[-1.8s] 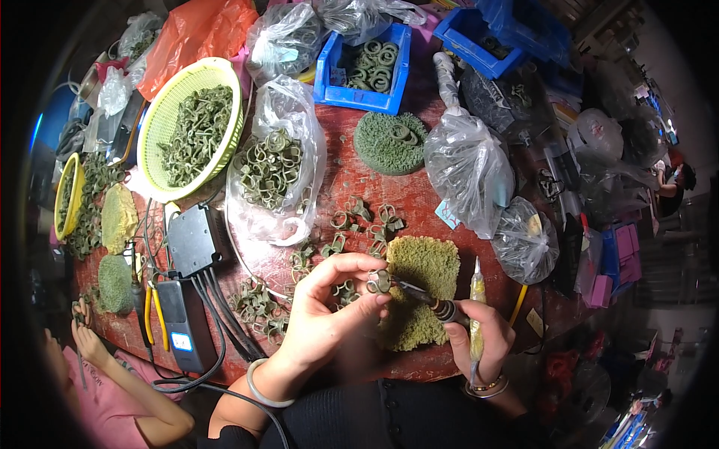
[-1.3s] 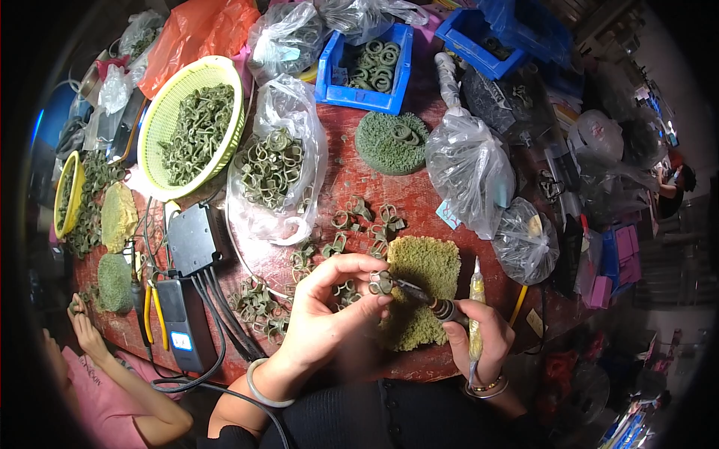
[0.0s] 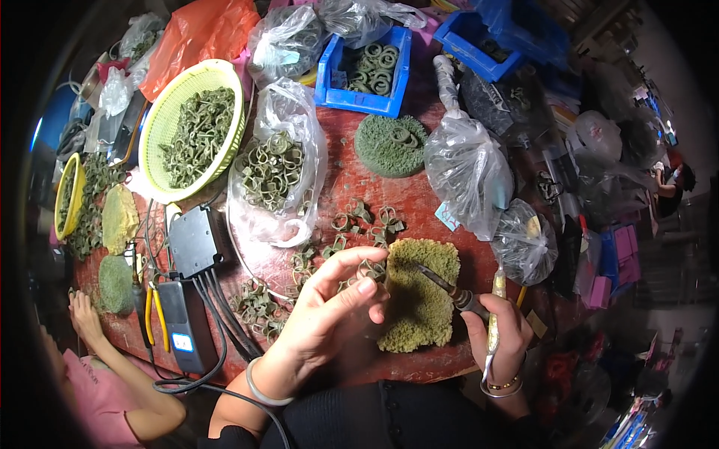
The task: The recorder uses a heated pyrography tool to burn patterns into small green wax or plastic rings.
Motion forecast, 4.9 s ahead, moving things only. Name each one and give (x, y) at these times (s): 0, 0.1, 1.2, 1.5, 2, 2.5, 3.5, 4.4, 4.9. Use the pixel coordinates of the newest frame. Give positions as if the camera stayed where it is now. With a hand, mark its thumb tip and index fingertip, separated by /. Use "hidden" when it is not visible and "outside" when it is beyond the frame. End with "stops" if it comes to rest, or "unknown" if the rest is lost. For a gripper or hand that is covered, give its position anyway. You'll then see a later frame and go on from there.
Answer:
black heated pen tool: (462, 299) (455, 296) (435, 304) (434, 305) (434, 304) (457, 303) (437, 308) stops
yellow-wrapped craft knife: (495, 314) (488, 314) (474, 312) (473, 313) (474, 312) (489, 313) (474, 313) stops
small green wax ring: (372, 271) (373, 274) (379, 283) stops
left hand: (371, 291)/(378, 252) (363, 282)/(377, 255) (358, 263)/(380, 262) (357, 264)/(381, 264) stops
right hand: (460, 312)/(481, 298) (458, 312)/(478, 297) (433, 319)/(457, 299) (432, 319)/(455, 300) (433, 319)/(455, 300) (447, 316)/(471, 299) (436, 322)/(457, 303) stops

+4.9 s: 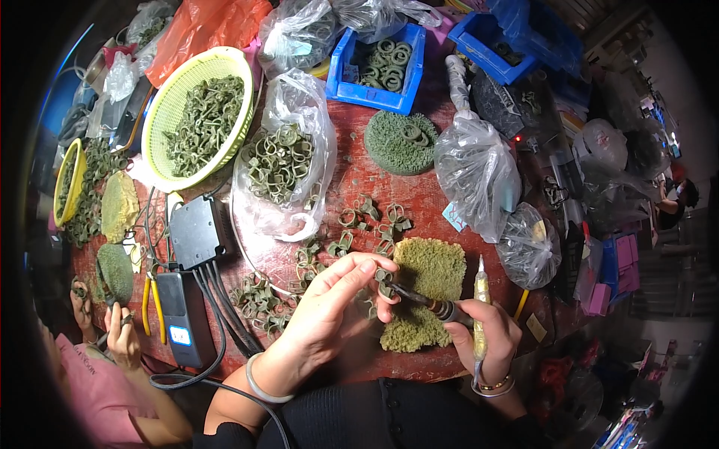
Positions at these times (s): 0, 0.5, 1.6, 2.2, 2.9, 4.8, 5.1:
black heated pen tool: (442, 309) (444, 307) (465, 295) (443, 312) (439, 313) (466, 298) (442, 312)
yellow-wrapped craft knife: (481, 313) (482, 313) (497, 313) (481, 316) (477, 317) (499, 316) (480, 316)
right hand: (440, 323)/(463, 304) (442, 322)/(464, 302) (469, 311)/(488, 296) (439, 325)/(462, 305) (437, 323)/(460, 306) (465, 313)/(486, 298) (438, 325)/(461, 306)

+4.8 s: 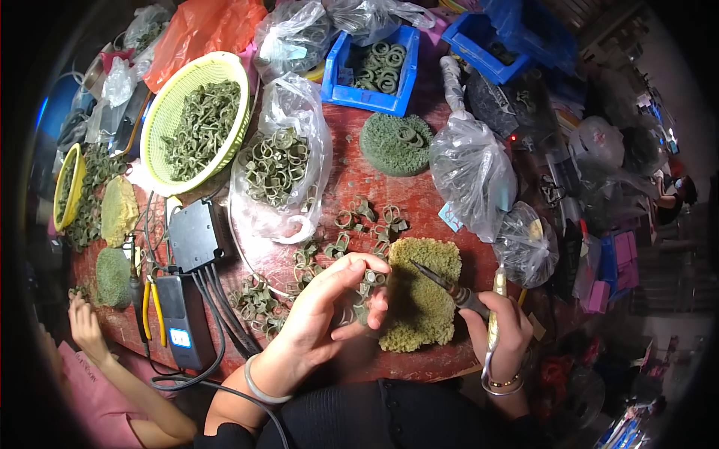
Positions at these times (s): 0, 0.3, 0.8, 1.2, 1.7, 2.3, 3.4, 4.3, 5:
black heated pen tool: (462, 296) (438, 310) (435, 309) (438, 309) (433, 309) (457, 297) (438, 310) (435, 311) (459, 302)
yellow-wrapped craft knife: (495, 313) (476, 314) (474, 313) (476, 314) (473, 312) (492, 313) (474, 314) (472, 314) (487, 312)
right hand: (460, 311)/(482, 296) (434, 323)/(457, 304) (432, 322)/(456, 303) (433, 322)/(457, 303) (431, 323)/(454, 304) (459, 312)/(481, 297) (434, 323)/(456, 305) (432, 324)/(454, 306) (454, 317)/(471, 303)

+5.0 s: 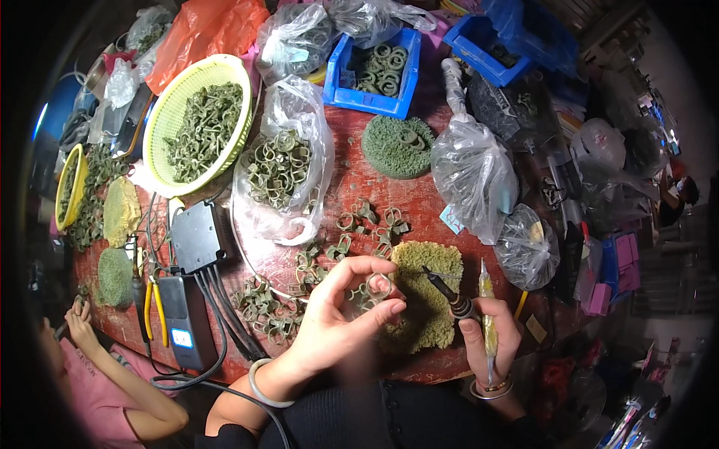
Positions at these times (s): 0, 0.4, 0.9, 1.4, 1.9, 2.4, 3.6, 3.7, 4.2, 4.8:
black heated pen tool: (460, 305) (459, 305) (463, 303) (500, 304) (488, 319) (491, 312) (435, 306) (422, 305) (425, 279) (419, 305)
yellow-wrapped craft knife: (488, 315) (487, 315) (491, 315) (470, 299) (471, 303) (470, 301) (468, 274) (459, 270) (458, 254) (456, 269)
small green wax ring: (379, 285) (374, 295) (380, 289) (394, 302) (396, 306) (398, 308) (404, 318) stops
left hand: (395, 307)/(389, 267) (389, 301)/(384, 280) (398, 303)/(402, 275) (408, 317)/(413, 287) (407, 320)/(415, 289) (410, 323)/(415, 291) (413, 339)/(417, 297) (411, 337)/(414, 297) (414, 336)/(412, 298) (414, 335)/(412, 303)
right hand: (455, 320)/(471, 306) (453, 320)/(470, 307) (461, 318)/(473, 304) (453, 305)/(454, 288) (447, 305)/(450, 291) (447, 305)/(453, 290) (421, 305)/(427, 286) (417, 306)/(422, 285) (421, 296)/(424, 280) (414, 305)/(424, 285)

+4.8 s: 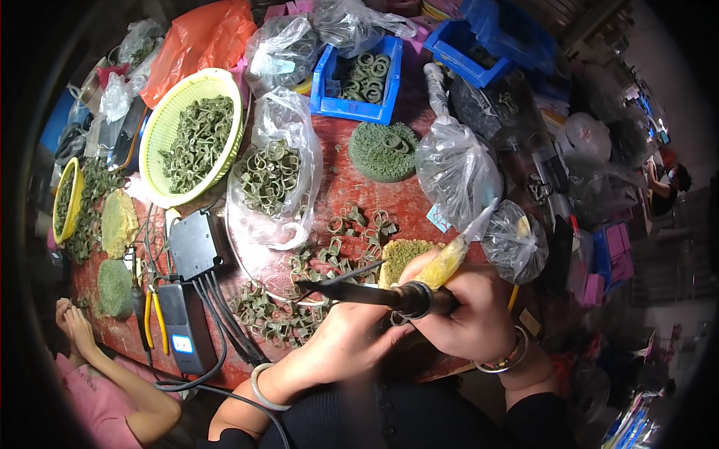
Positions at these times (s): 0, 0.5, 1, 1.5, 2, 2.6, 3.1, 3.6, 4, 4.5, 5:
black heated pen tool: (409, 300) (409, 287) (459, 296) (386, 192) (412, 208) (445, 250) (450, 258) (413, 282) (507, 309) (471, 329) (508, 310)
yellow-wrapped craft knife: (443, 264) (446, 258) (472, 287) (420, 201) (454, 230) (489, 280) (489, 285) (456, 302) (470, 300) (464, 315) (483, 297)
small green wax ring: (399, 318) (396, 312) (389, 310) (336, 285) (251, 124) hidden hidden hidden hidden hidden hidden
small green wax ring: hidden hidden hidden hidden hidden hidden (287, 171) (395, 300) (393, 293) (393, 296) (387, 291)
left hand: (407, 332)/(403, 300) (404, 330)/(401, 299) (382, 312)/(384, 311) (356, 281)/(354, 287) (274, 117)/(267, 117) (311, 85)/(294, 125) (315, 156)/(314, 140) (397, 319)/(399, 285) (393, 308)/(399, 270) (394, 311)/(396, 271) (384, 307)/(391, 265)
right hand: (404, 301)/(413, 281) (413, 296)/(413, 282) (418, 312)/(416, 292) (390, 213)/(401, 194) (408, 240)/(429, 218) (436, 282)/(458, 260) (433, 283)/(457, 259) (402, 309)/(424, 280) (456, 310)/(457, 282) (424, 320)/(431, 302) (460, 304)/(464, 288)

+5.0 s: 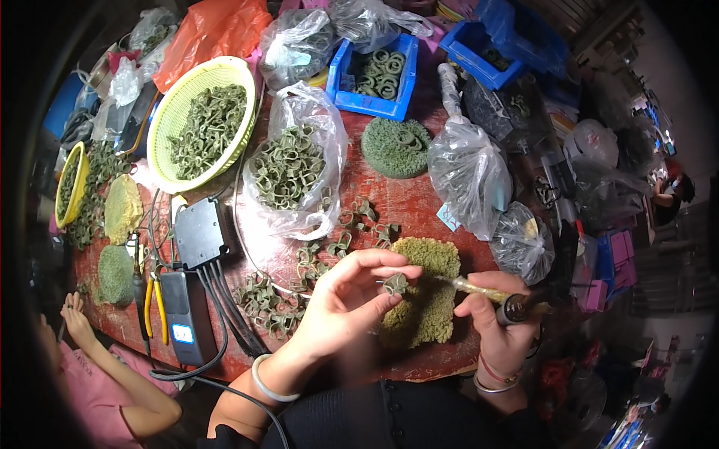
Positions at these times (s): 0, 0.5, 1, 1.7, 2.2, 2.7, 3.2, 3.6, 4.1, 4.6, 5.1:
black heated pen tool: (516, 308) (467, 294) (455, 295) (445, 302) (445, 301) (445, 301) (446, 302) (450, 303) (470, 293) (462, 302) (450, 301)
yellow-wrapped craft knife: (491, 294) (498, 311) (484, 303) (480, 307) (479, 307) (480, 307) (480, 308) (482, 307) (501, 309) (491, 306) (486, 305)
small green wax ring: (395, 284) (389, 280) (383, 281) (385, 279) (385, 279) (385, 279) (385, 279) (384, 276) (388, 268) (394, 273) (396, 277)
left hand: (392, 300)/(401, 258) (383, 296)/(394, 252) (377, 281)/(388, 253) (383, 278)/(386, 257) (377, 278)/(389, 255) (377, 278)/(389, 255) (375, 280)/(389, 255) (378, 277)/(386, 256) (383, 280)/(388, 248) (382, 284)/(391, 249) (382, 289)/(394, 252)
right hand: (468, 300)/(473, 284) (467, 311)/(488, 293) (448, 310)/(466, 289) (441, 317)/(461, 296) (442, 316)/(461, 295) (444, 316)/(462, 295) (442, 316)/(463, 295) (446, 316)/(465, 297) (470, 309)/(488, 293) (453, 316)/(474, 297) (446, 316)/(465, 295)

